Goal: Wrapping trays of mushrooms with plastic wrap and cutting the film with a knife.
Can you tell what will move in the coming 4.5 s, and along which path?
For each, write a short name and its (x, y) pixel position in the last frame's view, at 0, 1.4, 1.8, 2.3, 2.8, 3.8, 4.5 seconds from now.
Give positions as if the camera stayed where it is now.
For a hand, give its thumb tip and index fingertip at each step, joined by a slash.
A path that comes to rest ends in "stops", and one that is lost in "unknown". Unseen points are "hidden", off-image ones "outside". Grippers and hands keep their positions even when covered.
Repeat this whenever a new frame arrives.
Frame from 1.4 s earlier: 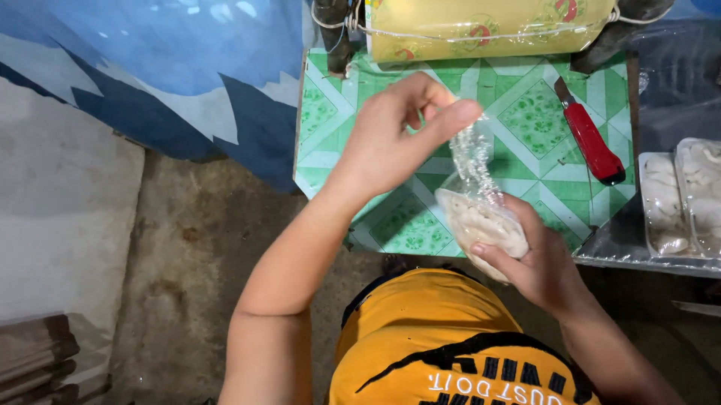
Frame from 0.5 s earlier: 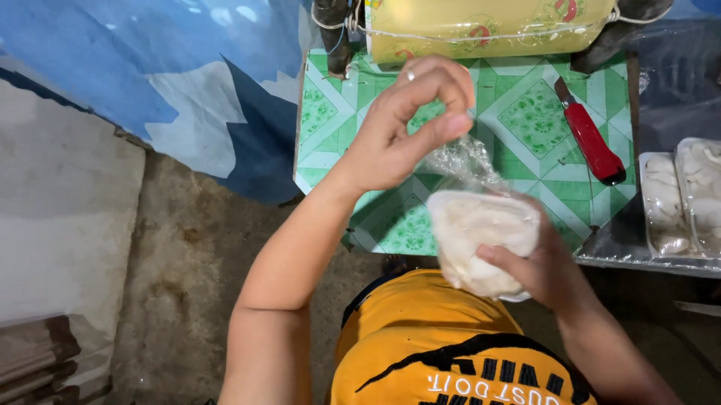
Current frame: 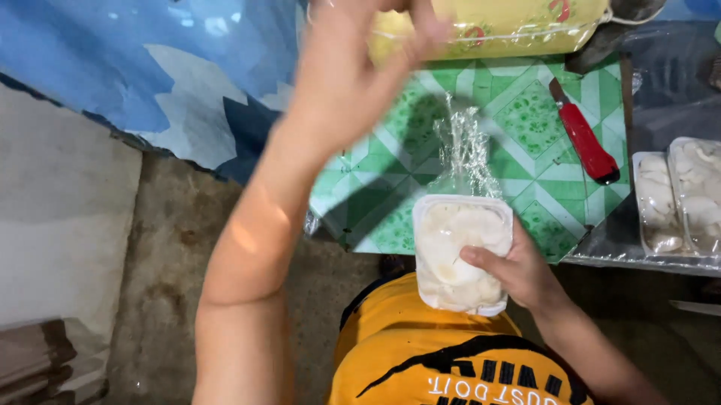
white tray of mushrooms: (462, 253) (448, 263) (459, 272) (460, 278) (460, 284) (458, 289) (455, 281)
left hand: (448, 20)/(428, 39) (452, 175)/(443, 197) (462, 181)/(454, 213) (470, 184)/(473, 201) (473, 196)/(473, 226) (458, 190)/(462, 224) (448, 238)/(449, 247)
right hand: (467, 254)/(476, 212) (453, 267)/(455, 228) (509, 147)/(472, 142) (458, 135)/(453, 148) (530, 208)/(470, 189) (501, 231)/(496, 241) (502, 229)/(452, 230)

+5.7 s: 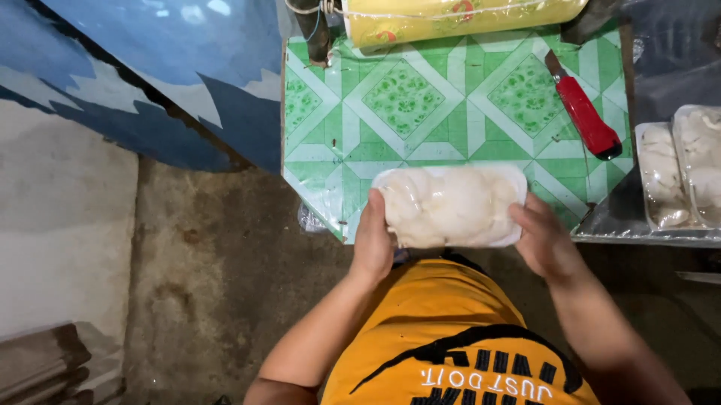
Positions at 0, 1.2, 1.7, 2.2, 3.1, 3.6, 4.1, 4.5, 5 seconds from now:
white tray of mushrooms: (451, 206) hidden hidden outside outside hidden hidden hidden hidden
left hand: (373, 183)/(394, 182) (383, 188)/(383, 163) (386, 186)/(397, 173) (393, 193)/(404, 180) (398, 193)/(408, 183) (419, 221)/(431, 212) outside outside outside

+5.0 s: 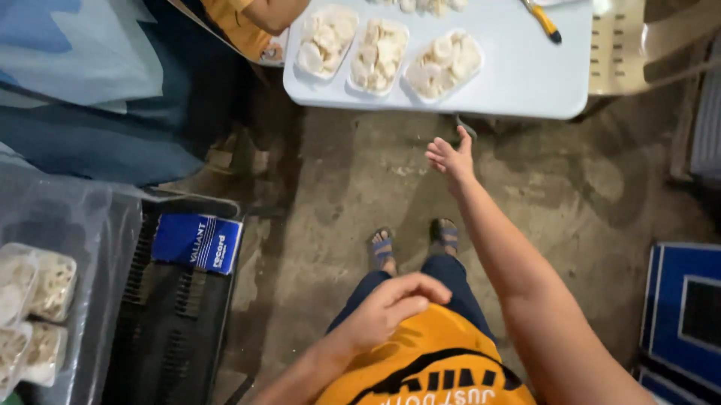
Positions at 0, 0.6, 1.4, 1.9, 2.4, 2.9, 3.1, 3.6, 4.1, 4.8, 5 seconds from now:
white tray of mushrooms: (444, 64) (453, 54) (474, 91) (478, 107) (441, 221) outside outside outside outside outside outside
left hand: (427, 298)/(444, 298) (461, 214)/(473, 214) (442, 94)/(434, 92) (448, 113)/(444, 109) (406, 243)/(402, 216) outside outside outside outside outside outside
right hand: (437, 138)/(457, 128) (437, 94)/(457, 87) (486, 128)/(491, 107) (497, 143)/(497, 117) (489, 233)/(472, 196) outside/(344, 404) outside outside outside outside outside

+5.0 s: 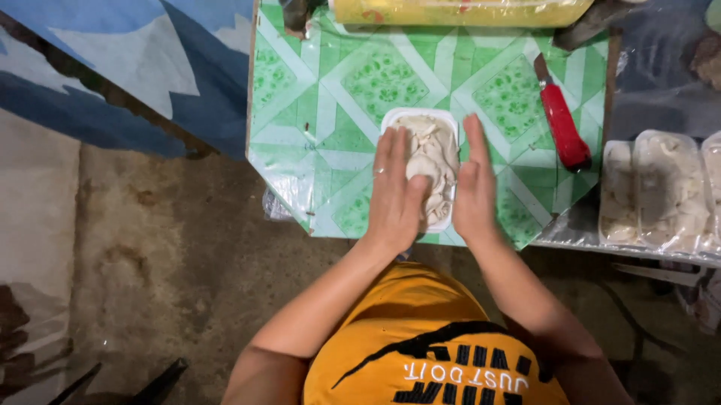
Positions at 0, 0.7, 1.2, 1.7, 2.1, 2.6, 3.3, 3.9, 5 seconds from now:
white tray of mushrooms: (420, 170) (424, 170) (421, 168) (420, 168) (430, 176) stops
sheet of clear plastic film: hidden hidden hidden hidden hidden hidden hidden (465, 18) (474, 279)
left hand: (421, 177)/(401, 128) (396, 181)/(399, 126) (445, 220)/(436, 154) (367, 201)/(368, 122) (404, 190)/(410, 129) (411, 192)/(416, 131) (383, 12)/(459, 25) (352, 2)/outside outside
right hand: (469, 165)/(474, 118) (484, 169)/(466, 122) (429, 183)/(433, 125) (492, 155)/(481, 108) (489, 171)/(477, 121) (492, 172)/(480, 126) (584, 33)/(500, 16) (581, 2)/(567, 6) (697, 398)/outside

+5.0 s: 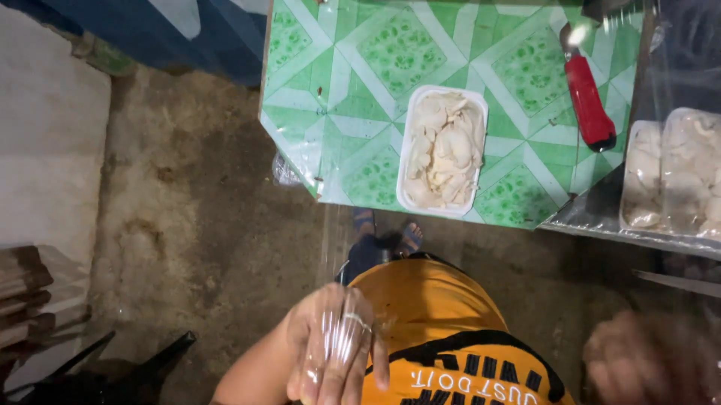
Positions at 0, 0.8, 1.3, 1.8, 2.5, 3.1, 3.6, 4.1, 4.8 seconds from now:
sheet of clear plastic film: (473, 202) (446, 138) (450, 123) (451, 131) (450, 138) stops
left hand: (294, 382)/(311, 393) (364, 205)/(365, 207) (383, 232)/(378, 236) (434, 161)/(452, 88) (477, 141)/(481, 104) (472, 140)/(481, 104) (472, 141)/(484, 105) (474, 146)/(483, 109) (474, 148)/(483, 109)
right hand: (716, 381)/(694, 402) (504, 227)/(506, 230) (496, 250)/(483, 256) (483, 182)/(502, 114) (596, 119)/(597, 107) (518, 130)/(535, 82) (499, 190)/(480, 149) (504, 195)/(481, 161) (492, 186)/(480, 131)

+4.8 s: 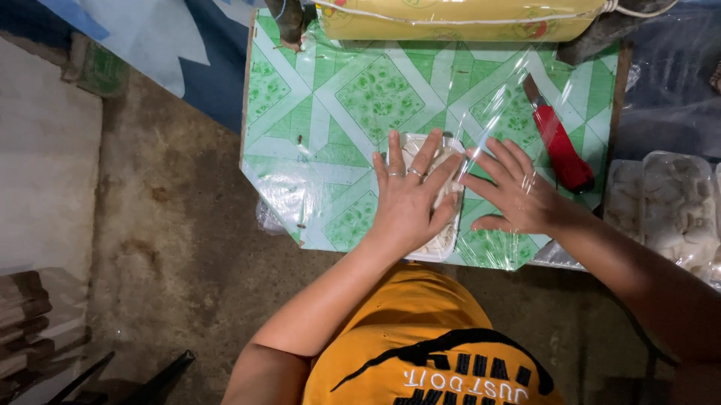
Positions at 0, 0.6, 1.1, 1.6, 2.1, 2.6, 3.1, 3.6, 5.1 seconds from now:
white tray of mushrooms: (427, 197) (427, 198) (427, 196) (425, 198) (424, 198) (422, 198) (421, 200) (422, 247) (438, 280)
red utility knife: (558, 137) (558, 137) (558, 137) (639, 139) (368, 46) (596, 94) (558, 145) stops
sheet of clear plastic film: (435, 169) (436, 170) (435, 168) (432, 170) (431, 174) (430, 177) (427, 184) (426, 222) (454, 243)
left hand: (452, 197)/(459, 160) (452, 197)/(459, 160) (451, 198)/(458, 159) (456, 193)/(458, 156) (454, 195)/(454, 156) (454, 194)/(453, 157) (439, 183)/(453, 157) (405, 230)/(409, 191) (435, 245)/(441, 254)
right hand: (473, 230)/(459, 176) (477, 226)/(463, 179) (503, 172)/(501, 143) (633, 134)/(601, 137) (371, 53)/(396, 55) (600, 106)/(613, 84) (423, 224)/(463, 164) (456, 234)/(442, 208) (467, 295)/(455, 252)

